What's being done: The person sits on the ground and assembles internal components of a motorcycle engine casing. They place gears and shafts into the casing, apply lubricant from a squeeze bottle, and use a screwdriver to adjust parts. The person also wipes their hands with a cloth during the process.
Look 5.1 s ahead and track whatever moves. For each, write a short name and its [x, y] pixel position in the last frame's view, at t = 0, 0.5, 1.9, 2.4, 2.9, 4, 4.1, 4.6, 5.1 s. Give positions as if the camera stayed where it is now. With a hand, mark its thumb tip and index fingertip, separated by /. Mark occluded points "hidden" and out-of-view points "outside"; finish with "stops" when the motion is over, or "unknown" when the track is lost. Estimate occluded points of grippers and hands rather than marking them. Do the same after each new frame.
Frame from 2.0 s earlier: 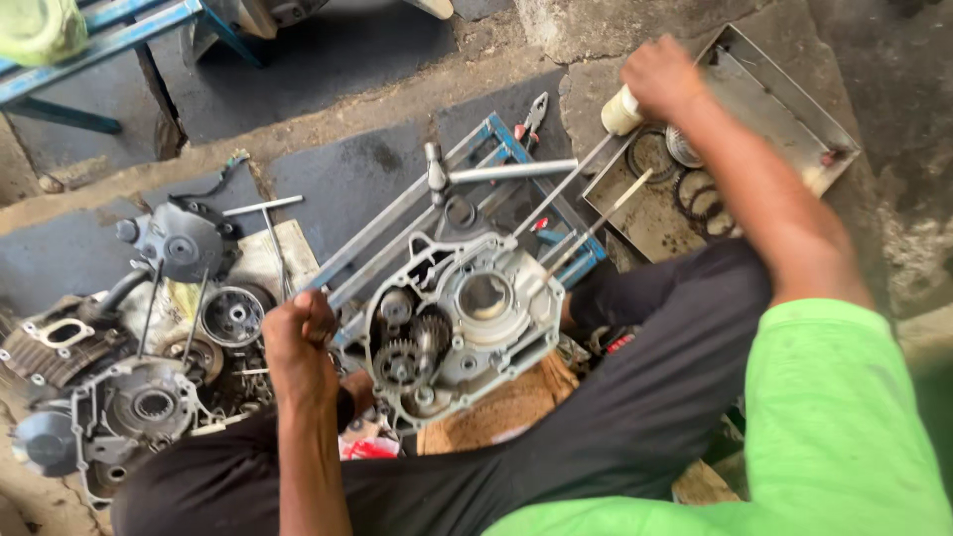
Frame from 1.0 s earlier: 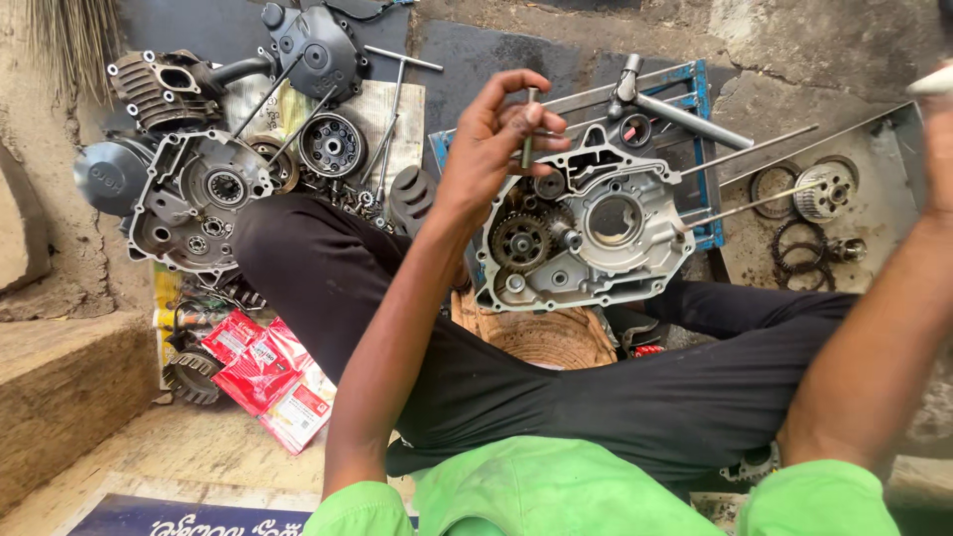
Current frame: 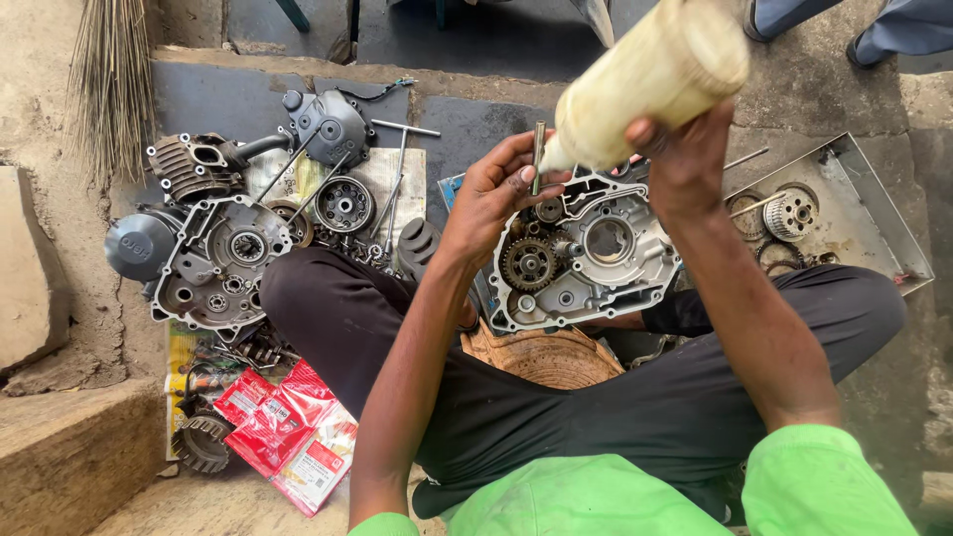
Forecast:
cream plastic squeeze bottle: [648, 82] [696, 53] [684, 101] [661, 116] [639, 130] stops
short steel pin: [538, 159] [547, 162] [473, 179] [519, 153] [520, 218] [521, 250] [522, 256] hidden hidden
cylindrical gear shift drum: [548, 208] [548, 208] [548, 208] [548, 208] [548, 208] [548, 208] [548, 208] [548, 208] [533, 227]
left hand: [534, 168]/[549, 137] [556, 186]/[548, 144] [478, 182]/[476, 168] [509, 162]/[513, 142] [516, 223]/[513, 211] [530, 257]/[520, 239] [512, 242]/[502, 234] [526, 233]/[499, 241] [504, 207]/[508, 218]
right hand: [647, 122]/[674, 36] [659, 114]/[672, 48] [668, 155]/[663, 101] unknown

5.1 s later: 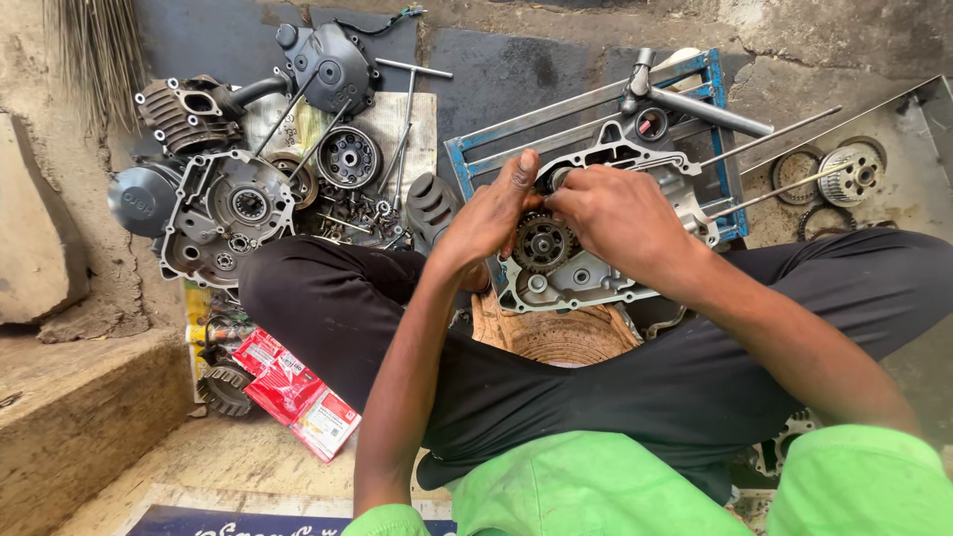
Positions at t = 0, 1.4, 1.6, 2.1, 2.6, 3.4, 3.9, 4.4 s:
steel gear shaft: [576, 234] [576, 234] [576, 234] [576, 234] [576, 234] [594, 225] [605, 219] [600, 215]
large toothed gear: [542, 241] [542, 241] [542, 241] [542, 241] [542, 241] [542, 241] [542, 241] [563, 230]
left hand: [530, 159]/[533, 167] [539, 212]/[518, 203] [553, 212]/[530, 207] [555, 214]/[536, 215] [553, 218]/[529, 232] [546, 147]/[542, 157] [531, 140]/[531, 137] [540, 136]/[546, 147]
right hand: [564, 215]/[556, 207] [609, 151]/[633, 146] [655, 178]/[669, 164] [739, 186]/[747, 155] [736, 277]/[742, 244] [582, 241]/[630, 234] [613, 245]/[630, 220] [625, 240]/[621, 221]

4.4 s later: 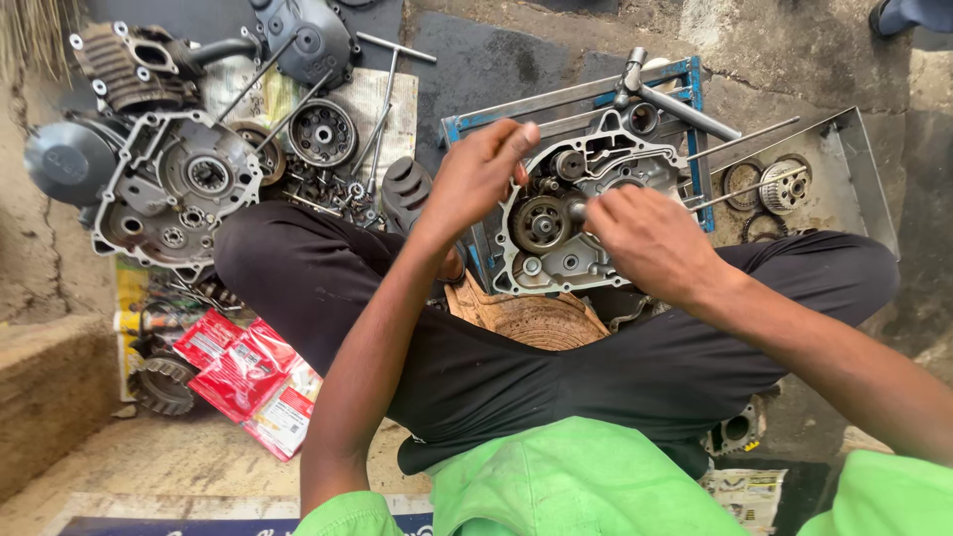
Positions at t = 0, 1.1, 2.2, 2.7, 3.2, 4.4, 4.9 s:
dirty brown rag: hidden [736, 378] [836, 366] [817, 384] hidden [826, 435] [826, 435]
large light grey cloth: hidden hidden hidden hidden hidden outside [863, 341]
left hand: [530, 126]/[530, 139] [323, 83]/[354, 82] [799, 312]/[775, 333] [822, 332]/[804, 357] [836, 353]/[837, 343] [927, 374]/outside outside
right hand: [602, 234]/[599, 216] [726, 421]/[727, 415] [830, 353]/[833, 344] [861, 358]/[853, 349] unknown

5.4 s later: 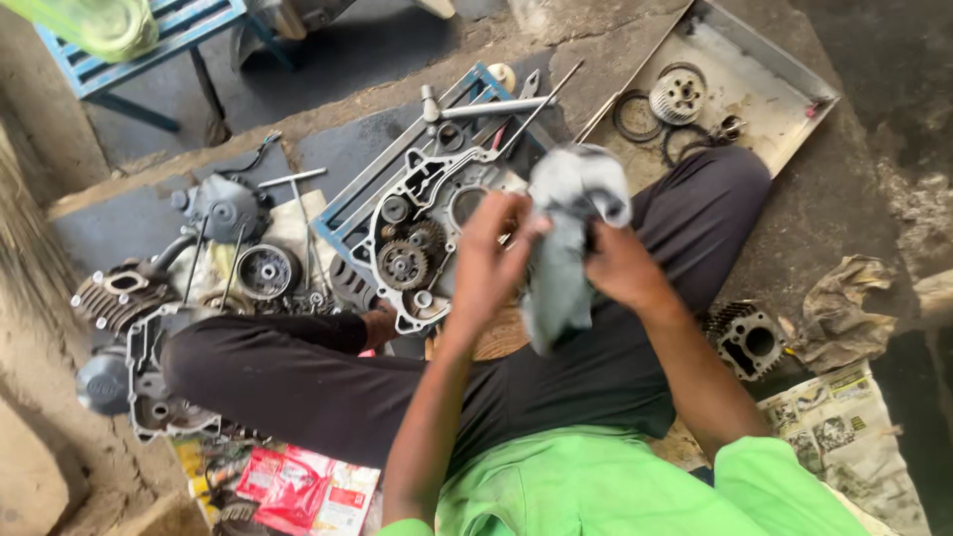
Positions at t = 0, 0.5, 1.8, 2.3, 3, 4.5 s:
large light grey cloth: [569, 238] [615, 239] [642, 173] [680, 182] hidden hidden
small grey cloth scrap: hidden hidden [473, 213] [473, 213] [492, 216] hidden
left hand: [558, 226]/[542, 213] [431, 159]/[434, 168] [728, 300]/[706, 171] [593, 249]/[550, 184] [508, 257]/[471, 210] [366, 206]/[357, 203]
right hand: [575, 257]/[551, 238] [641, 252]/[610, 230] [665, 211]/[642, 169] [656, 180]/[626, 124] [521, 216]/[507, 164] [437, 244]/[418, 224]

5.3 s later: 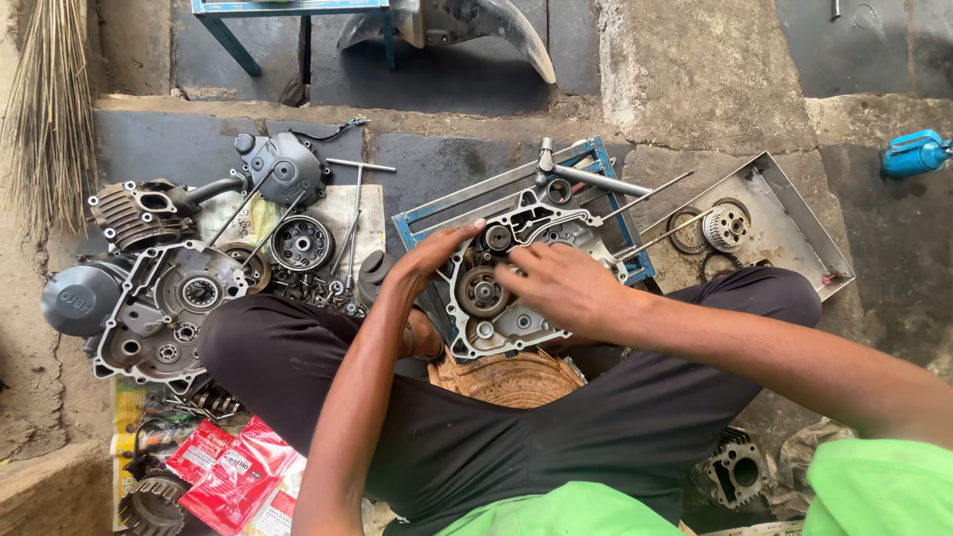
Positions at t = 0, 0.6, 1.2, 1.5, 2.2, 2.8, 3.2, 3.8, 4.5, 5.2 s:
cylindrical gear shift drum: [497, 237] [497, 237] hidden hidden hidden [518, 229] [511, 231] [517, 237] hidden hidden
steel gear shaft: [512, 268] [518, 279] [521, 279] [519, 279] [525, 277] [549, 261] [535, 267] stops
left hand: [484, 221]/[472, 230] [487, 231]/[486, 243] [514, 240]/[490, 215] [511, 238]/[491, 234] [512, 238]/[497, 235] [552, 276]/[547, 253] [546, 281]/[527, 259] [553, 278]/[537, 259] [548, 285]/[540, 263] [560, 283]/[538, 262]
right hand: [531, 300]/[516, 274] [529, 297]/[540, 279] [521, 300]/[557, 278] [522, 299]/[552, 275] [532, 288]/[559, 273] [529, 249]/[511, 218] [523, 251]/[515, 225] [527, 251]/[531, 223] [523, 246]/[522, 229] [537, 247]/[501, 230]

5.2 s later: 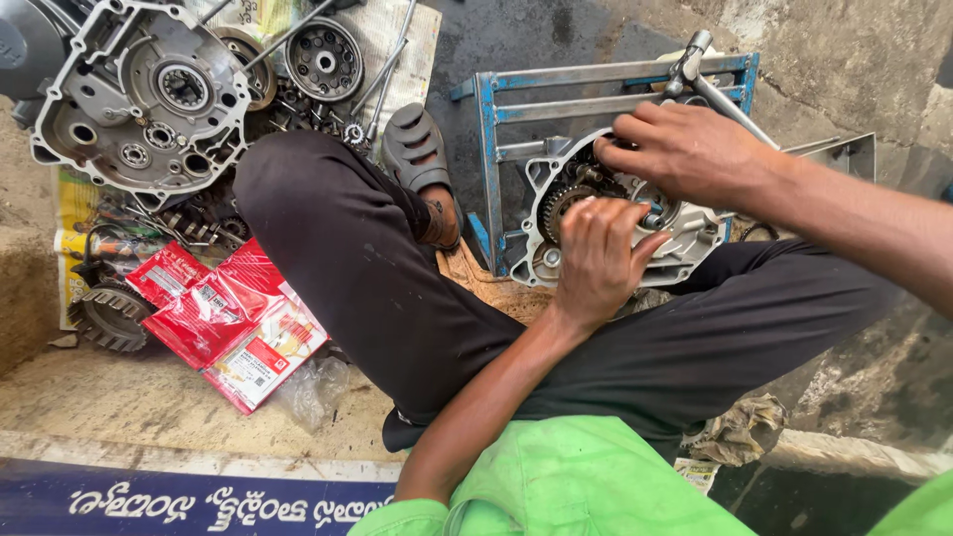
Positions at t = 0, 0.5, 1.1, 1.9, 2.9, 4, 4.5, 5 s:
steel gear shaft: [643, 208] [641, 207] [641, 202] [648, 209] [627, 216] [628, 195] [624, 216] [628, 220]
left hand: [653, 234]/[644, 203] [651, 237]/[635, 207] [637, 235]/[641, 210] [638, 233]/[643, 208] [641, 232]/[624, 207] [618, 232]/[646, 201] [622, 228]/[634, 201] [623, 234]/[631, 206]
right hand: [640, 180]/[609, 147] [635, 171]/[609, 144] [623, 165]/[611, 140] [632, 171]/[609, 134] [599, 166]/[626, 135] [602, 163]/[628, 134] [601, 175]/[623, 132] [606, 169]/[611, 133]

